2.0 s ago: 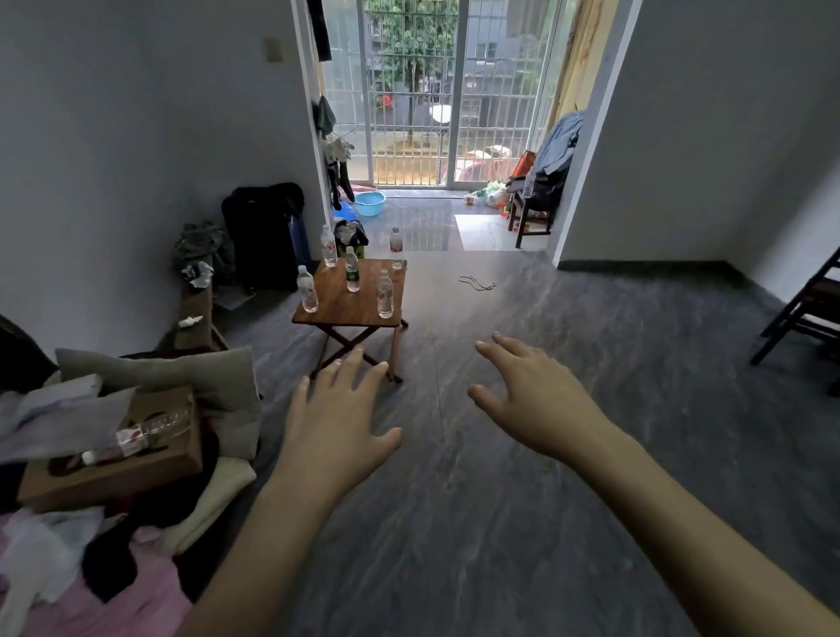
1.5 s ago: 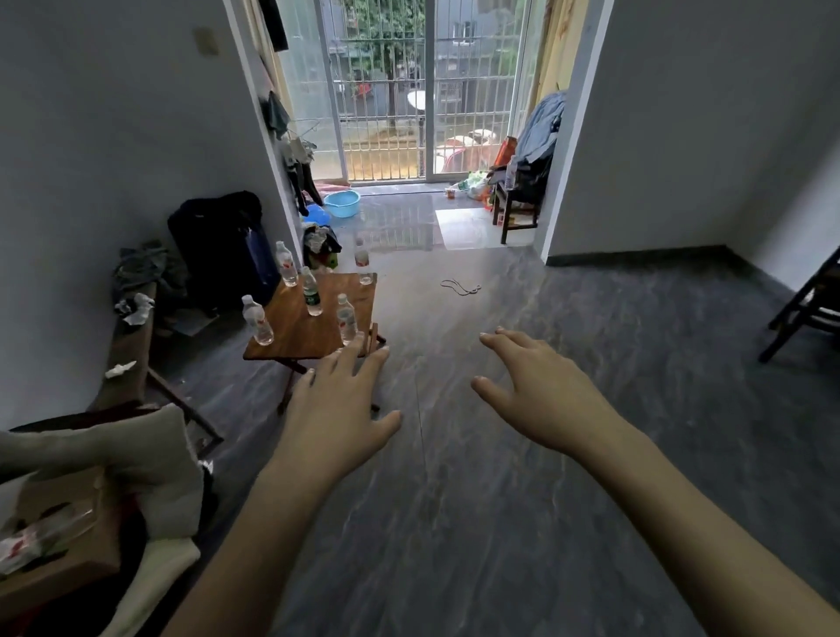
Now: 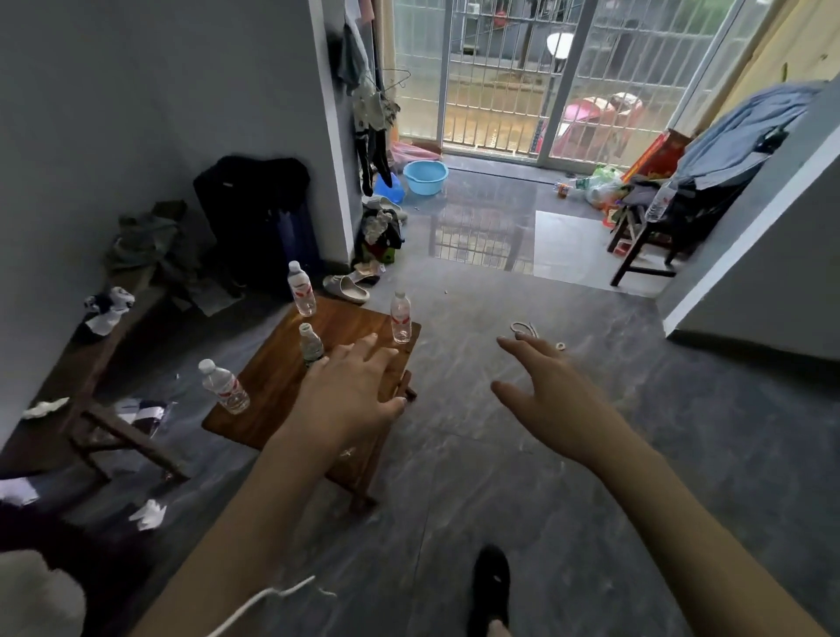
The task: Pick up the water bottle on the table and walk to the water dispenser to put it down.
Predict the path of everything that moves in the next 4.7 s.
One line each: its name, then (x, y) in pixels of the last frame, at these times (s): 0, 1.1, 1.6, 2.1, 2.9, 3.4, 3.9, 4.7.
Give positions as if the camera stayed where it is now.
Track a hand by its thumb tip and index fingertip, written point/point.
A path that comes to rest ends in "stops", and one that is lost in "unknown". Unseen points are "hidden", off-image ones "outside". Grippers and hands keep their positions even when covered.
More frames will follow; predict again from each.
clear water bottle with white cap and red label: (341, 431) (341, 431) (341, 431) (341, 431) (316, 408) (286, 273) (312, 134) (447, 159)
left hand: (407, 395)/(396, 341) (321, 353)/(290, 344) (329, 388)/(292, 386) (359, 418)/(310, 421) (331, 395)/(299, 396) (299, 259)/(264, 246) (338, 125)/(300, 101) (466, 156)/(451, 124)
right hand: (491, 382)/(499, 334) (336, 294)/(317, 277) (326, 337)/(310, 330) (345, 395)/(330, 391) (341, 381)/(335, 393) (319, 287)/(313, 321) (340, 181)/(326, 222) (471, 218)/(440, 250)

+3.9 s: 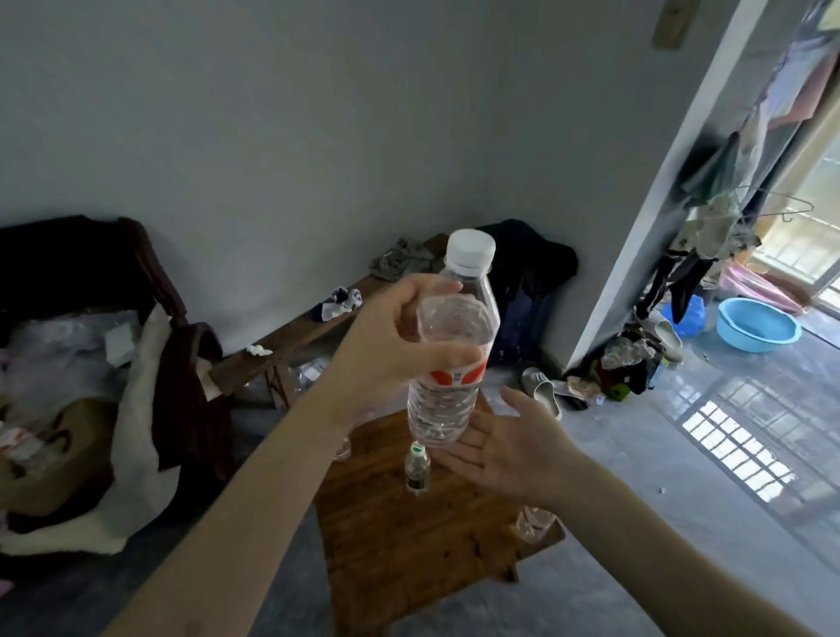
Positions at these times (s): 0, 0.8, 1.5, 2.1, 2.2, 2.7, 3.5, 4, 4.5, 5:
clear water bottle with white cap and red label: (450, 341) (626, 595) hidden hidden hidden hidden hidden hidden hidden hidden
left hand: (475, 364)/(463, 293) outside/(686, 546) unknown
right hand: (496, 383)/(443, 420) outside/(550, 635) unknown

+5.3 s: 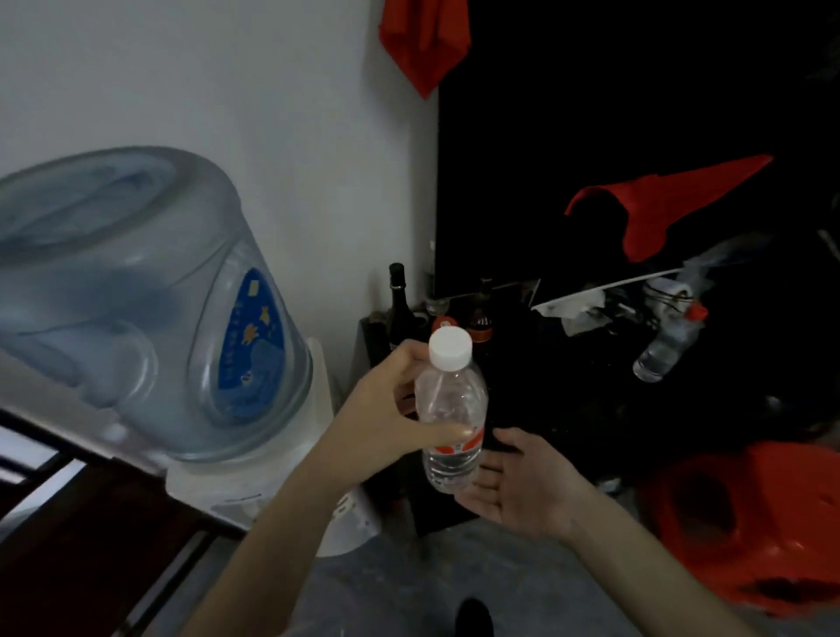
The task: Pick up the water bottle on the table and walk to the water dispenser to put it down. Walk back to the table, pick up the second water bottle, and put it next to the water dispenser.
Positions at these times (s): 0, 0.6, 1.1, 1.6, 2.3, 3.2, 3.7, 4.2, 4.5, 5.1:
clear water bottle with white cap and red label: (451, 411) (416, 378) (415, 367) (424, 362) (418, 372) (418, 372) hidden hidden hidden hidden
left hand: (470, 428)/(451, 354) (435, 377)/(415, 342) (427, 368)/(410, 343) (433, 369)/(422, 339) (417, 410)/(380, 366) outside unknown
right hand: (491, 434)/(459, 460) (443, 391)/(423, 408) (445, 377)/(428, 394) (442, 370)/(439, 380) (435, 383)/(426, 327) outside unknown

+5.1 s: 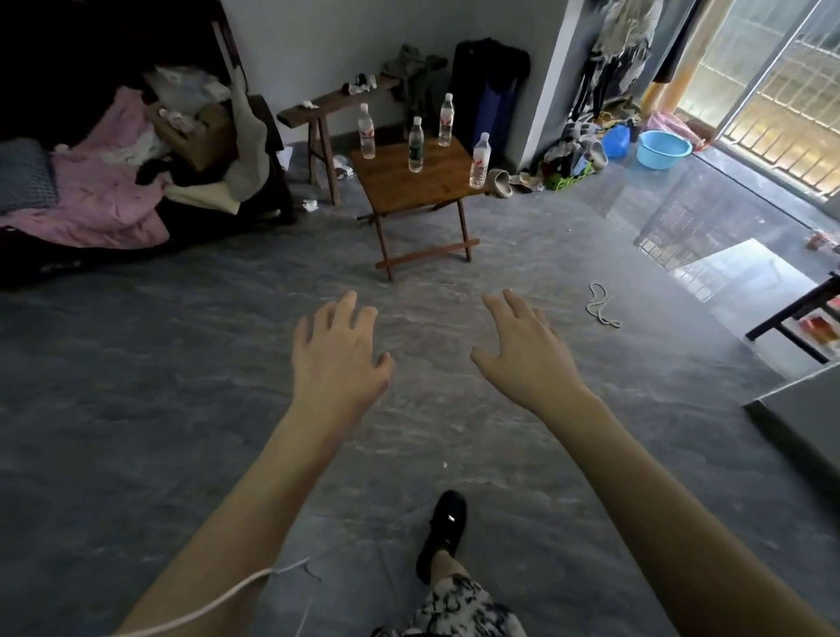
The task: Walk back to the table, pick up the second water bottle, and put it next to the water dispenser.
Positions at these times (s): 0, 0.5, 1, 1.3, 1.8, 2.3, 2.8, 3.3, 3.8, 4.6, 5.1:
clear water bottle with white cap and red label: (479, 162) (479, 162) (479, 162) (479, 162) (479, 162) (479, 162) (479, 162) (479, 162) (481, 150) outside outside
left hand: (386, 349)/(369, 305) (470, 218)/(455, 189) (485, 148)/(474, 128) (491, 100)/(481, 81) (484, 87)/(474, 74) (508, 74)/(499, 68) (494, 108)/(485, 103) (488, 154)/(473, 141) (491, 150)/(479, 140) outside outside
right hand: (475, 348)/(489, 293) (527, 226)/(533, 191) (529, 159)/(534, 134) (529, 113)/(534, 90) (518, 95)/(519, 83) (531, 83)/(531, 73) (507, 110)/(505, 104) (491, 160)/(489, 155) (490, 174)/(488, 170) (519, 34)/(499, 50) (549, 1)/(525, 21)

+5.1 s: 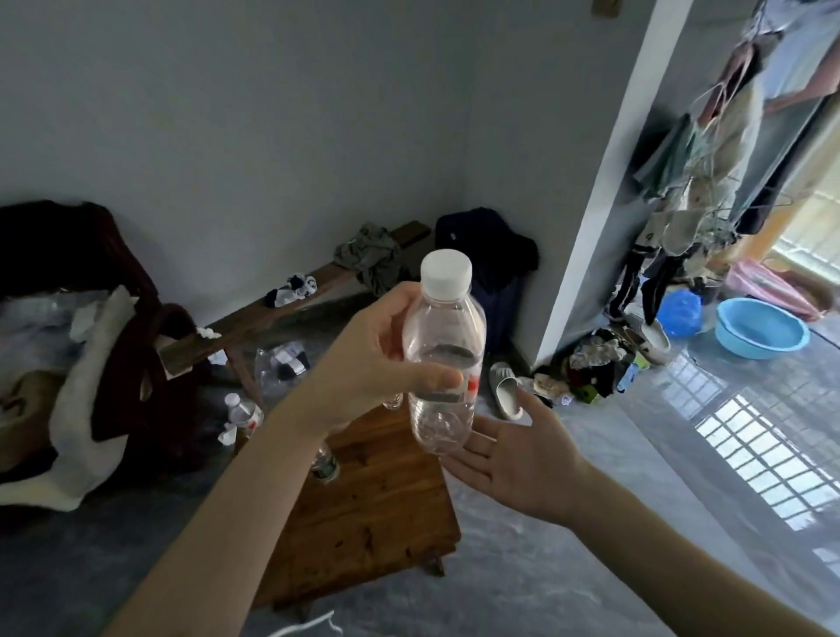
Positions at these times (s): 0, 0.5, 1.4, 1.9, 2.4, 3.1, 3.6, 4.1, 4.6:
clear water bottle with white cap and red label: (444, 355) (518, 370) outside hidden hidden hidden hidden hidden hidden
left hand: (454, 385)/(452, 308) (540, 399)/(540, 308) outside unknown
right hand: (508, 385)/(450, 421) (564, 406)/(494, 441) outside unknown

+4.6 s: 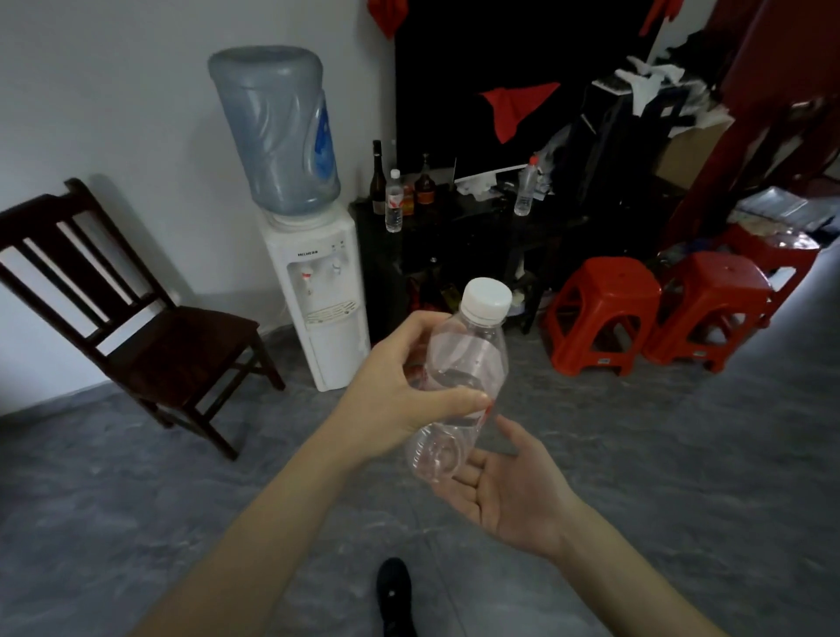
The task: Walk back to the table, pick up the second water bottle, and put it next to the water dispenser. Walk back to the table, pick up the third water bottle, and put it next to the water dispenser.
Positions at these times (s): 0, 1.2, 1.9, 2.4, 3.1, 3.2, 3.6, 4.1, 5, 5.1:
clear water bottle with white cap and red label: (458, 382) (462, 153) (443, 150) (431, 171) (432, 185) (432, 186) (429, 192) stops
left hand: (488, 403)/(470, 332) (469, 143)/(467, 125) (449, 144)/(443, 130) (437, 164)/(429, 156) (441, 178)/(430, 174) (442, 180)/(430, 175) (439, 185)/(426, 181) (436, 174)/(420, 155) (393, 157)/(372, 143) (382, 161)/(357, 145)
right hand: (490, 413)/(431, 450) (473, 191)/(449, 211) (457, 186)/(440, 200) (446, 204)/(431, 205) (441, 212)/(438, 213) (442, 212)/(437, 215) (439, 211)/(435, 218) (443, 180)/(442, 184) (402, 153)/(389, 140) (390, 156)/(376, 145)

